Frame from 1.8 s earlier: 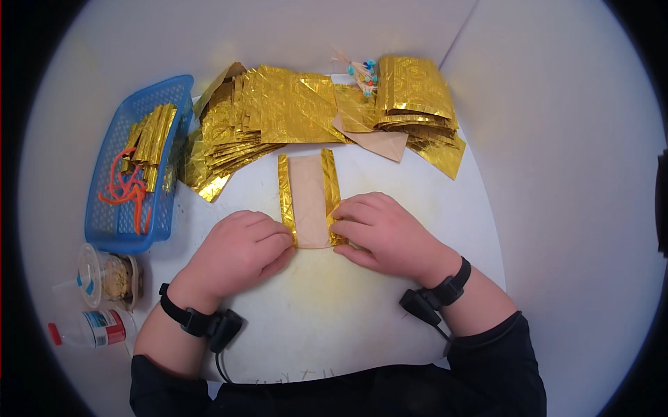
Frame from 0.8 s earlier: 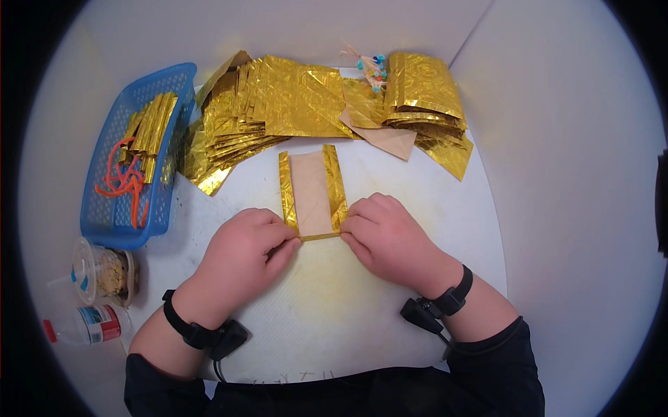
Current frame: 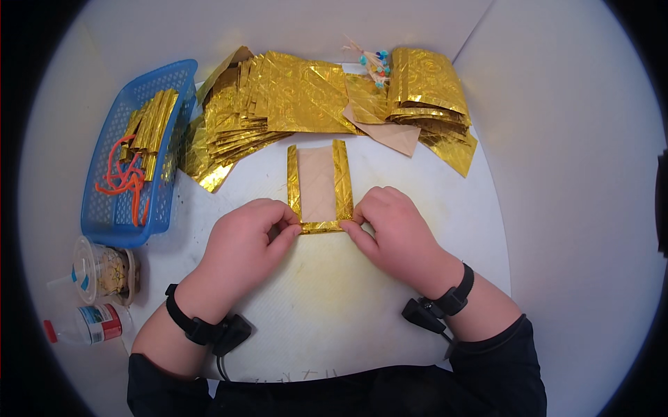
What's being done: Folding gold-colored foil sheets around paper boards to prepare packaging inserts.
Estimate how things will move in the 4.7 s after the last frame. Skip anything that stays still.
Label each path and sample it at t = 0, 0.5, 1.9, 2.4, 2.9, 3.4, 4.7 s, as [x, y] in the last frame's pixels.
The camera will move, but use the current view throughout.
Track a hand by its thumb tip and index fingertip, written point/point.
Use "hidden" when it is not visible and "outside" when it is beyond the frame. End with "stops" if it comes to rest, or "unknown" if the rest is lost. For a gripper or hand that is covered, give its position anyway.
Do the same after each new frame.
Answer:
gold foil sheet with brown paper backing: [318, 188] [317, 187] [319, 187] [319, 187] [323, 186] [339, 193] [322, 230]
left hand: [293, 233]/[288, 225] [303, 263]/[320, 250] [317, 286]/[310, 237] [309, 280]/[308, 237] [319, 283]/[322, 237] [315, 272]/[320, 235] [297, 264]/[307, 216]
right hand: [347, 227]/[362, 226] [347, 227]/[361, 225] [351, 253]/[329, 236] [361, 246]/[346, 235] [363, 245]/[352, 238] [354, 268]/[329, 255] [355, 243]/[338, 200]

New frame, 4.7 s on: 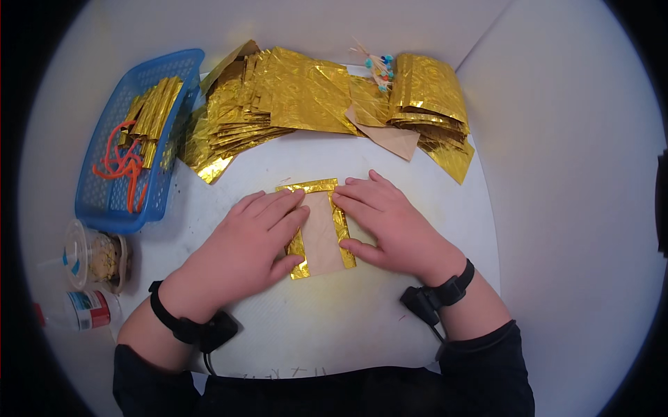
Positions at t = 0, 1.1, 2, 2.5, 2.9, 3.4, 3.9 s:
gold foil sheet with brown paper backing: [318, 227] [319, 227] [317, 229] [320, 221] [321, 218] [314, 198] [314, 195]
left hand: [292, 260]/[304, 212] [290, 257]/[302, 206] [287, 260]/[297, 201] [286, 258]/[294, 226] [291, 267]/[292, 251] [284, 244]/[287, 237] [281, 248]/[283, 241]
right hand: [350, 242]/[335, 199] [345, 240]/[332, 190] [342, 243]/[324, 195] [343, 240]/[336, 194] [343, 239]/[336, 194] [343, 256]/[338, 235] [350, 240]/[340, 234]

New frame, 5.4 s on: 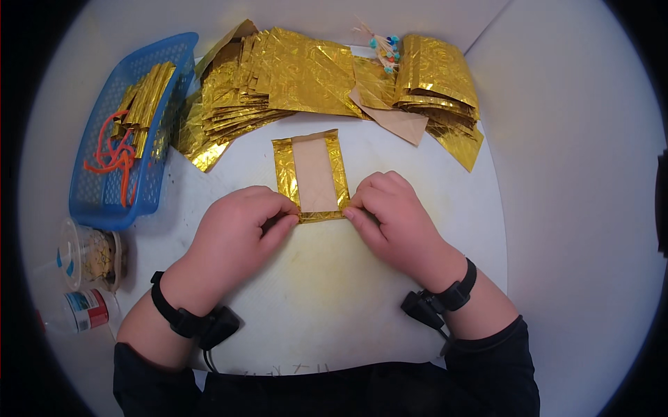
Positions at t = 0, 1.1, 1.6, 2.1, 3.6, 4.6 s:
gold foil sheet with brown paper backing: [311, 176] [311, 183] [308, 183] [307, 184] [308, 181] [297, 185]
left hand: [290, 223]/[290, 213] [292, 252]/[313, 231] [290, 264]/[307, 228] [294, 272]/[310, 231] [261, 258]/[280, 240] [303, 278]/[317, 246]
right hand: [348, 216]/[358, 212] [343, 217]/[360, 214] [354, 237]/[343, 223] [354, 243]/[347, 233] [367, 229]/[354, 228] [345, 232]/[337, 206]

